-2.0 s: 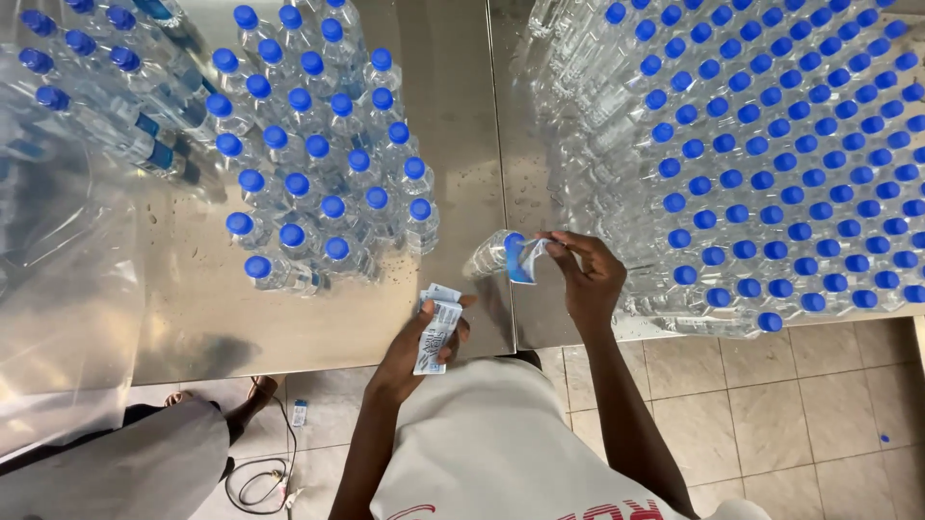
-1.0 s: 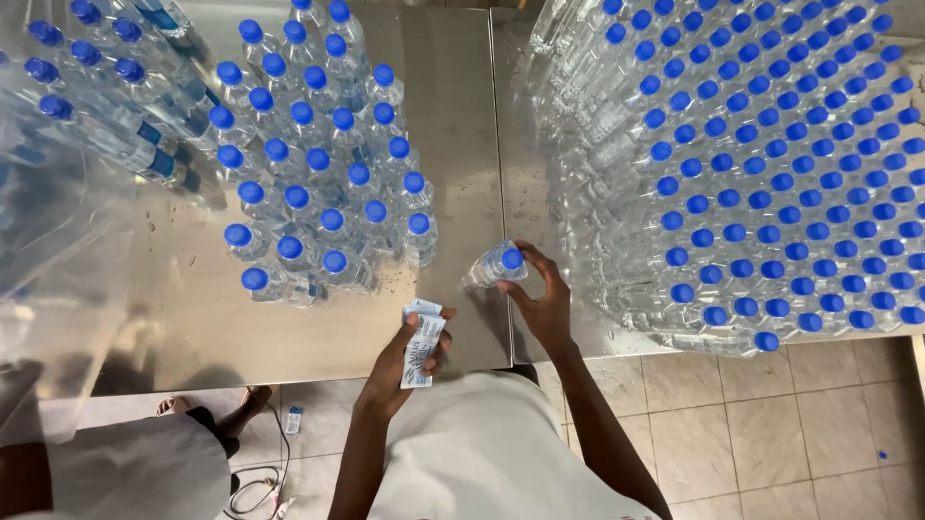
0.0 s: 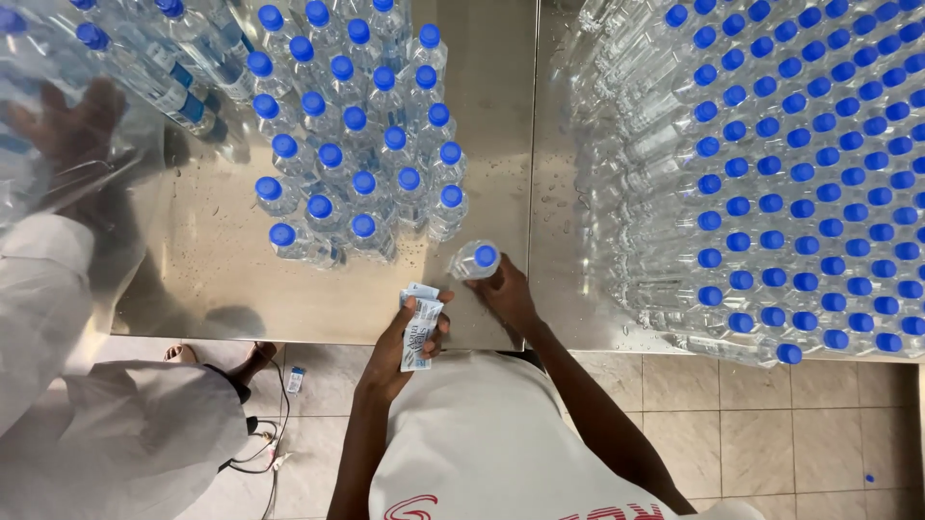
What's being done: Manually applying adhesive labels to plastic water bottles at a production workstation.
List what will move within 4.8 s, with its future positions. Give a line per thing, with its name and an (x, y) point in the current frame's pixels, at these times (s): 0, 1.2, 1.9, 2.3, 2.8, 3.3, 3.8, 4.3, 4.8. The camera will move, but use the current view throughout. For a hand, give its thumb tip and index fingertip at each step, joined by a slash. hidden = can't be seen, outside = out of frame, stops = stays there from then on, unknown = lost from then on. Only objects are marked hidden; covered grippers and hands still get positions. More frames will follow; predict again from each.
stack of printed labels: (419, 328) (416, 315) (449, 314) (479, 318) (473, 320) (456, 320) (455, 321) (447, 318) (440, 315)
clear blue-capped water bottle: (473, 261) (406, 239) stops
blue and white label: hidden hidden hidden hidden (549, 260) (548, 237) (541, 247) (526, 245) (517, 247)
left hand: (411, 298)/(448, 294) (411, 286)/(440, 287) (443, 280)/(479, 285) (479, 280)/(516, 308) (478, 287)/(508, 312) (454, 287)/(488, 296) (453, 288)/(485, 295) (443, 285)/(477, 291) (436, 283)/(469, 288)
right hand: (463, 279)/(482, 254) (640, 226)/(663, 204) (541, 261)/(564, 226) (507, 303)/(520, 265) (561, 259)/(570, 246) (565, 254)/(576, 233) (520, 264)/(560, 235) (511, 262)/(544, 230) (503, 264)/(531, 236)

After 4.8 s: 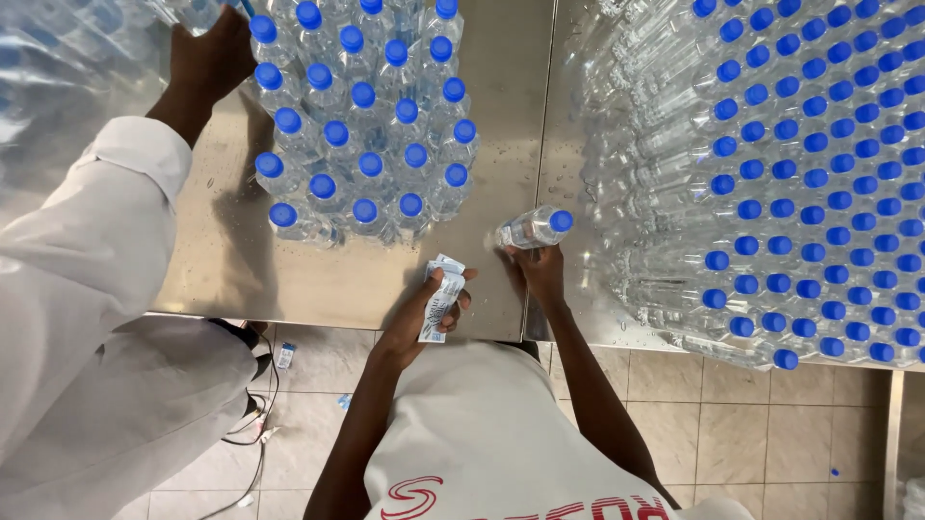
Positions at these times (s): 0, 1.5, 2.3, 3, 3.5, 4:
stack of printed labels: (441, 299) (396, 308) (431, 301) (480, 312) (487, 321) (472, 307)
clear blue-capped water bottle: (530, 230) (472, 94) stops
clear blue-capped water bottle: hidden hidden (573, 133) (530, 225) stops
blue and white label: hidden hidden hidden (493, 283) (499, 291) (556, 239)
left hand: (439, 266)/(471, 273) (386, 279)/(424, 276) (425, 270)/(461, 273) (490, 276)/(513, 298) (498, 285)/(516, 308) (469, 274)/(509, 288)
right hand: (504, 249)/(535, 223) (506, 137)/(521, 99) (566, 145)/(592, 88) (493, 301)/(506, 280) (499, 303)/(502, 274) (579, 218)/(584, 211)

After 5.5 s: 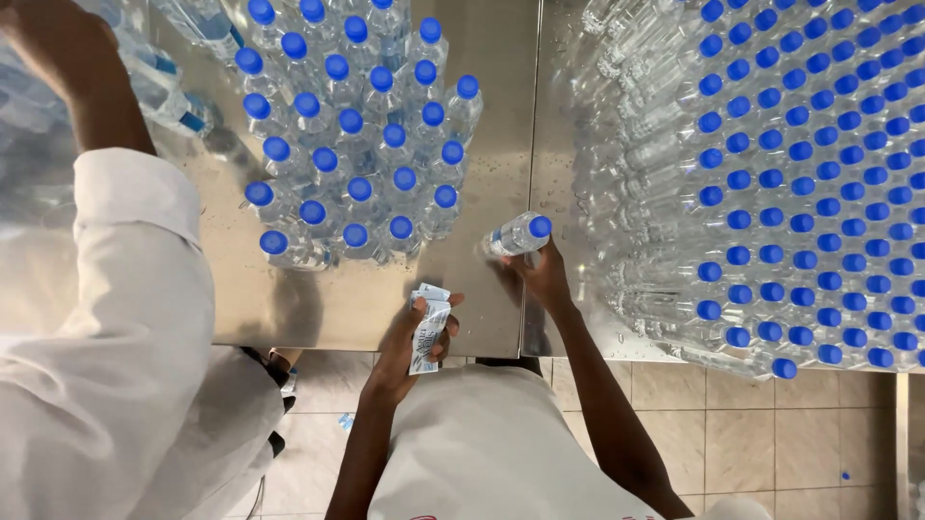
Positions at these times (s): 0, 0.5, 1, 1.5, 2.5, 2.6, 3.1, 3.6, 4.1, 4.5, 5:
stack of printed labels: (428, 328) (424, 327) (417, 325) (404, 340) (469, 334) (471, 338) (449, 330) (448, 327) (437, 326) stops
clear blue-capped water bottle: (515, 238) (514, 238) (466, 147) (467, 139) stops
clear blue-capped water bottle: hidden hidden hidden (633, 21) (507, 262) (505, 262) (505, 262) (508, 260) (506, 259) (506, 258) (501, 229)
blue and white label: hidden hidden hidden hidden hidden (482, 312) (526, 255) (518, 255) (515, 255) (499, 259) (493, 233)
left hand: (416, 296)/(457, 297) (413, 294)/(452, 294) (406, 296)/(444, 295) (391, 309)/(430, 305) (464, 302)/(501, 324) (466, 302)/(502, 326) (445, 296)/(485, 319) (443, 299)/(478, 304) (432, 299)/(467, 302) stops
right hand: (501, 260)/(532, 221) (493, 259)/(519, 231) (481, 181)/(474, 145) (641, 37)/outside (481, 336)/(486, 288) (477, 341)/(479, 290) (545, 263)/(551, 240) (525, 276)/(542, 243) (504, 279)/(539, 231) (484, 275)/(509, 246) (481, 250)/(501, 224)

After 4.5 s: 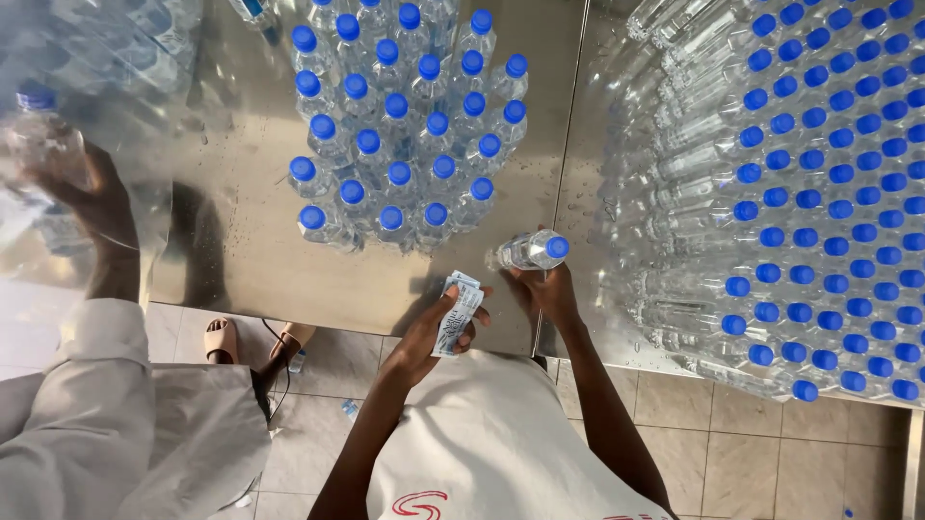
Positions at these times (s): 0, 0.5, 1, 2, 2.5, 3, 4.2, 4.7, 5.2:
stack of printed labels: (457, 313) (453, 317) (446, 312) (455, 312) (288, 294) (303, 306) (303, 382) (321, 377) (345, 370)
clear blue-capped water bottle: (529, 253) (526, 224) (501, 166) (501, 166) (501, 166) (511, 153) (530, 16) (530, 1) (530, 1)
clear blue-capped water bottle: hidden hidden outside (565, 210) (532, 272) stops
clear blue-capped water bottle: (471, 208) (471, 208) (471, 208) (471, 208) (471, 208) (472, 192) (504, 53) (496, 51) (501, 56)
blue and white label: (520, 254) (516, 228) hidden hidden hidden hidden hidden hidden hidden
left hand: (453, 287)/(485, 292) (450, 289)/(484, 292) (444, 284)/(474, 290) (451, 285)/(478, 291) (281, 275)/(302, 262) (295, 289)/(317, 280) (145, 343)/(157, 327) unknown
right hand: (504, 268)/(531, 242) (503, 244)/(524, 220) (549, 162)/(574, 116) (563, 221)/(586, 181) (497, 283)/(506, 248) (444, 203)/(523, 172) (486, 86)/(538, 44) (535, 127)/(552, 82) (476, 88)/(507, 66)

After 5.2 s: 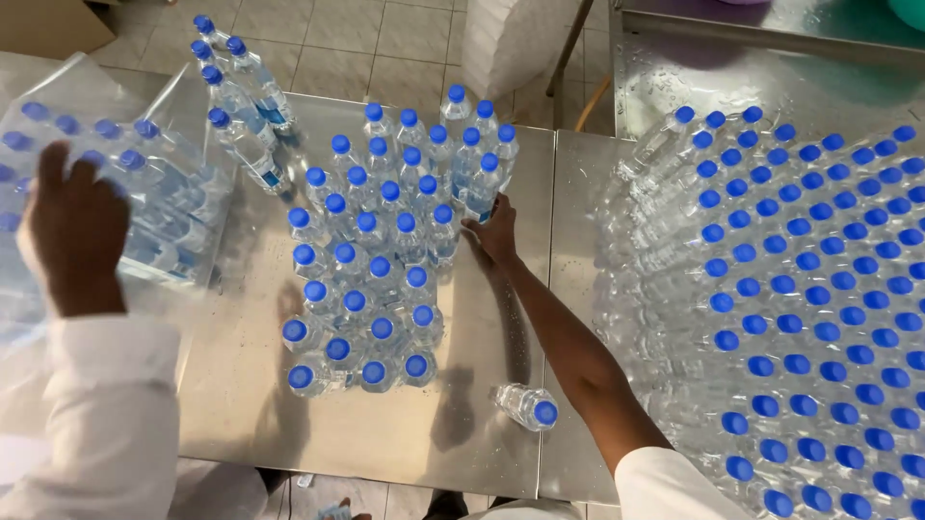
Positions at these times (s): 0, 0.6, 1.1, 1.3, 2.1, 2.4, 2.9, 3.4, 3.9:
stack of printed labels: (335, 513) (339, 499) (389, 453) (415, 427) (493, 485) (486, 484) (459, 470) (424, 460) (421, 461)
clear blue-capped water bottle: (525, 406) (525, 406) (525, 406) (512, 389) (510, 383) stops
blue and white label: hidden hidden hidden hidden (517, 463) (522, 465) (542, 433) (524, 384) (520, 376)
left hand: (87, 190)/(95, 176) (226, 130)/(215, 94) (324, 336)/(342, 326) (401, 403)/(442, 397) (502, 449)/(525, 465) (495, 456)/(525, 456) (457, 438)/(499, 444) (416, 433)/(459, 428) (417, 434)/(453, 431)
right hand: (461, 218)/(488, 197) (458, 212)/(492, 191) (527, 355)/(527, 326) (511, 413)/(533, 357) (503, 478)/(507, 444) (514, 482)/(526, 466) (560, 431)/(565, 417) (540, 384)/(545, 368) (515, 395)/(541, 363)

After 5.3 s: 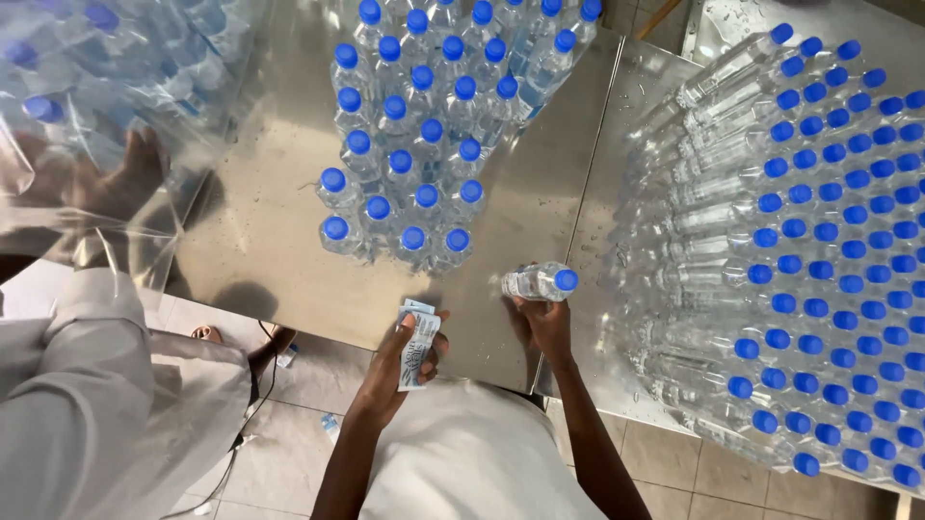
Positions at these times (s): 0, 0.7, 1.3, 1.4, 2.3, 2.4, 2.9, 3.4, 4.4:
stack of printed labels: (416, 344) (414, 344) (369, 367) (368, 365) (401, 334) (404, 331) (419, 318) (472, 331) (485, 344)
clear blue-capped water bottle: (536, 283) (534, 279) (529, 131) (524, 100) (529, 70) stops
clear blue-capped water bottle: (730, 68) (730, 68) (730, 68) (730, 68) (736, 65) (725, 69) (601, 180) (554, 280) (558, 280)
blue and white label: (525, 283) (523, 280) (520, 147) (516, 120) hidden hidden hidden hidden hidden
left hand: (406, 314)/(441, 311) (408, 317)/(444, 314) (356, 343)/(392, 334) (307, 336)/(343, 325) outside outside outside (389, 231)/(413, 238) (491, 316)/(523, 323)
right hand: (507, 295)/(536, 272) (521, 303)/(557, 268) (518, 144)/(548, 105) (515, 117)/(542, 75) (733, 68)/(777, 20) (724, 66)/(750, 29) (601, 185)/(626, 144) (546, 297)/(563, 239) (599, 277)/(602, 264)

